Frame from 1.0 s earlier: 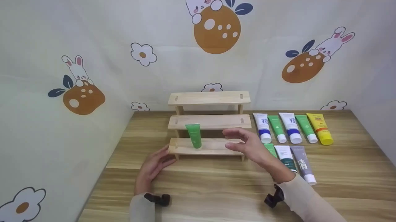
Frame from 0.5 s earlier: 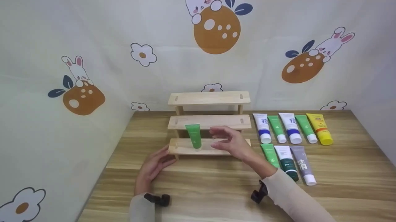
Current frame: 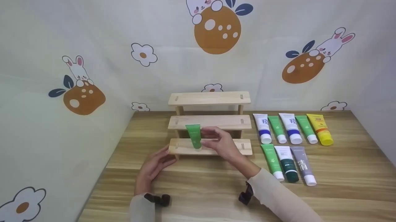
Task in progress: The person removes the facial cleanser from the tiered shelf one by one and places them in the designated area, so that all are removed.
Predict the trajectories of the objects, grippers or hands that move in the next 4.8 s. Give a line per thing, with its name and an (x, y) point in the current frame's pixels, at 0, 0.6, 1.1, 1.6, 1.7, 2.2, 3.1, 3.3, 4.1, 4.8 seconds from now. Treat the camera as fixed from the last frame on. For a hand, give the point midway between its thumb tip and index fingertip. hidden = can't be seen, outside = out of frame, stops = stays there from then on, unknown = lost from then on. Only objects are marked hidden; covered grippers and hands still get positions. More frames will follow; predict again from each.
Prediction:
green facial cleanser tube with white cap: (195, 136) (195, 136) (195, 137) (212, 134) (217, 133) (252, 121) (288, 129) (295, 133) (315, 147) (318, 158)
right hand: (199, 137) (193, 138) (193, 137) (211, 134) (216, 133) (250, 121) (288, 125) (296, 129) (317, 141) (319, 152)

